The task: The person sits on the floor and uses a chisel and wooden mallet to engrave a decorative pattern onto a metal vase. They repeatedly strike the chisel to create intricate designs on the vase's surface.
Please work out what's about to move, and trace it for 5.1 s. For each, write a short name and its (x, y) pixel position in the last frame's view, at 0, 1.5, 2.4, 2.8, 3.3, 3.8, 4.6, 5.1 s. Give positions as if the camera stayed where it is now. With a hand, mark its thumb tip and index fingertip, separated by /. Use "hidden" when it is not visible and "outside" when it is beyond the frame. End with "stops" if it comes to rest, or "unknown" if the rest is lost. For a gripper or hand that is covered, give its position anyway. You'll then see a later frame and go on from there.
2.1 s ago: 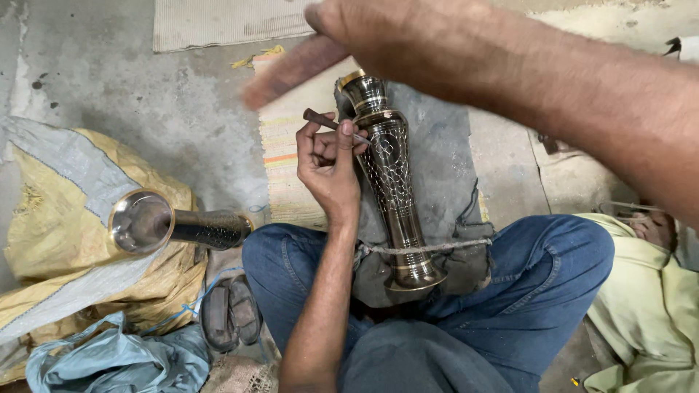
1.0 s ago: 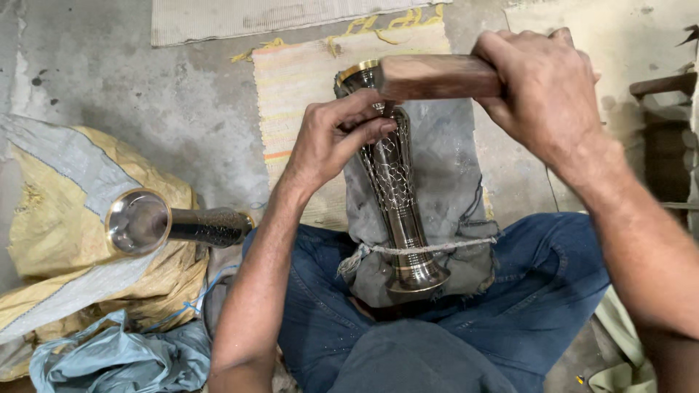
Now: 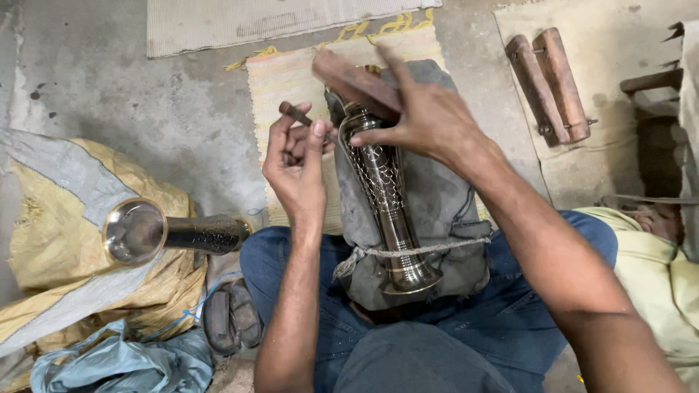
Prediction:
wooden mallet stick: (377, 95) hidden hidden (441, 34) (471, 86) (486, 141) (464, 57) (440, 76)
small metal chisel: (305, 120) (346, 124) (361, 114) (369, 116) (400, 105) (429, 128) (370, 109) (354, 126)
left hand: (322, 128)/(309, 108) (363, 126)/(341, 122) (376, 123)/(355, 107) (380, 123)/(360, 109) (404, 123)/(394, 94) (422, 146)/(432, 119) (380, 122)/(367, 96) (366, 132)/(344, 118)

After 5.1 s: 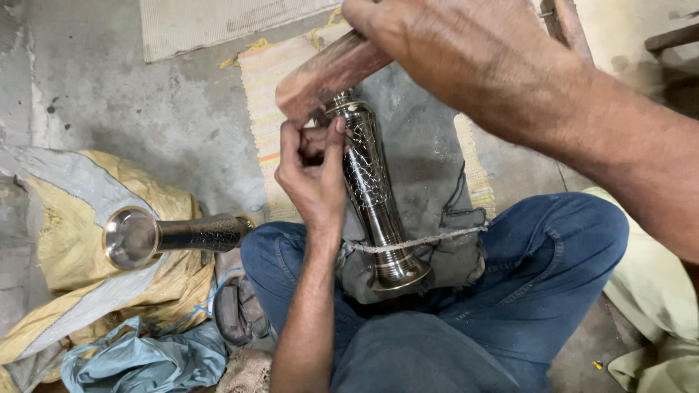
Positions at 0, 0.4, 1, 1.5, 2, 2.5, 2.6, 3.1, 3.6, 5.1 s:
wooden mallet stick: (400, 60) (360, 90) (386, 69) (429, 50) (469, 84) (484, 138) (469, 145) (438, 75) (362, 68) (444, 109)
small metal chisel: (325, 119) (328, 139) (329, 135) (344, 109) (393, 105) (416, 138) (415, 139) (334, 111) (330, 128) (357, 119)
left hand: (338, 124)/(315, 112) (335, 135)/(316, 141) (346, 136)/(322, 131) (364, 118)/(346, 98) (391, 128)/(392, 97) (404, 153)/(419, 129) (401, 154)/(415, 130) (350, 126)/(332, 103) (343, 133)/(325, 135) (354, 146)/(363, 119)

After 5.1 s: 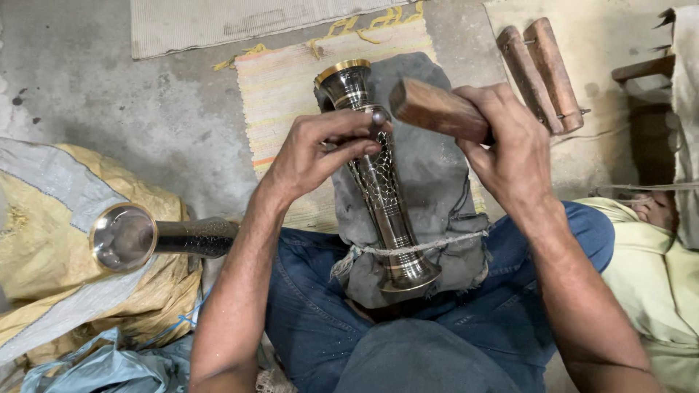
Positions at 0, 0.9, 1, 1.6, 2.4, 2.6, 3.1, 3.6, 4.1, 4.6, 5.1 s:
wooden mallet stick: (459, 117) (513, 127) (489, 116) (457, 97) (351, 52) (388, 43) (460, 101) (485, 163) (470, 129) (483, 159) (477, 94)
small metal chisel: (376, 122) (370, 125) (362, 123) (361, 134) (330, 130) (345, 123) (379, 134) (394, 178) (381, 124) (403, 165) (381, 124)
left hand: (371, 148)/(381, 123) (366, 148)/(375, 122) (361, 141)/(368, 116) (362, 147)/(362, 122) (346, 140)/(333, 122) (356, 136)/(345, 113) (374, 153)/(379, 135) (373, 183)/(392, 160) (376, 146)/(382, 116) (391, 172)/(408, 151) (377, 149)/(376, 118)
right hand: (461, 138)/(465, 96) (475, 118)/(496, 119) (474, 110)/(493, 106) (457, 99)/(467, 78) (389, 58)/(381, 44) (419, 63)/(422, 41) (465, 101)/(474, 93) (469, 145)/(485, 140) (474, 131)/(482, 116) (481, 133)/(495, 139) (470, 102)/(485, 98)

